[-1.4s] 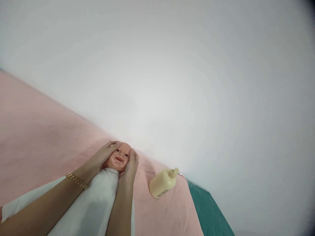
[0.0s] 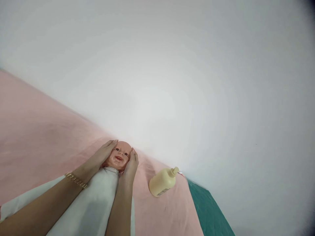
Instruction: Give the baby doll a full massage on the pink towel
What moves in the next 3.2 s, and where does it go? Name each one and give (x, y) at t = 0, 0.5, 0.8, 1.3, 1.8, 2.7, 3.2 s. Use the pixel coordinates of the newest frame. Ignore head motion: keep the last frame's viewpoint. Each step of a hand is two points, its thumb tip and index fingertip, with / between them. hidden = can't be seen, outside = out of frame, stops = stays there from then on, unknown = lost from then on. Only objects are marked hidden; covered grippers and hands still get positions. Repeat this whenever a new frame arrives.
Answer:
left hand: (120, 141)/(119, 143) (123, 146)/(119, 143) (123, 144)/(120, 143) (119, 143)/(119, 142) (123, 144)/(119, 142) (121, 141)/(119, 143) (124, 144)/(118, 142)

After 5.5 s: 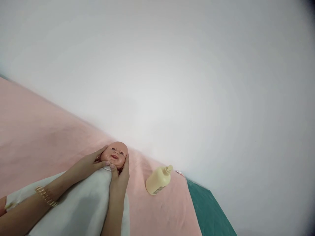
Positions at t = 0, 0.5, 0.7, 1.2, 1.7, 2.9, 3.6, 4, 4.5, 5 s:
right hand: (113, 164)/(128, 154) (119, 161)/(129, 154) (116, 163)/(129, 154) (113, 164)/(128, 155) (124, 159)/(129, 155) (121, 160)/(129, 154) (113, 162)/(128, 155) (116, 162)/(129, 154) (124, 159)/(129, 154) (115, 160)/(128, 154)

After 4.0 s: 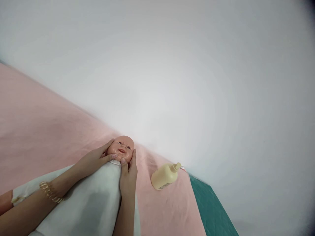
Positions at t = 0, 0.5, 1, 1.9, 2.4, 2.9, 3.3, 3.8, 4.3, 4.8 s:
right hand: (124, 157)/(135, 149) (132, 155)/(135, 150) (123, 156)/(135, 149) (130, 155)/(136, 149) (125, 156)/(135, 149) (122, 158)/(135, 149) (130, 155)/(135, 149) (131, 154)/(135, 149) (121, 157)/(136, 149) (128, 156)/(136, 149)

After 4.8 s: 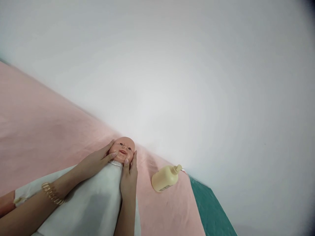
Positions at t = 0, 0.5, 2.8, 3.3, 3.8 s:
baby doll in white suit: (98, 196) (97, 196) (90, 202) stops

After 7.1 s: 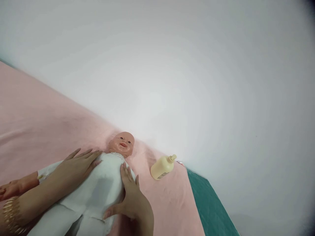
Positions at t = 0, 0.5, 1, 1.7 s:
right hand: (98, 218)/(124, 166) (102, 217)/(129, 163) (103, 219)/(127, 164) (83, 186)/(103, 160)

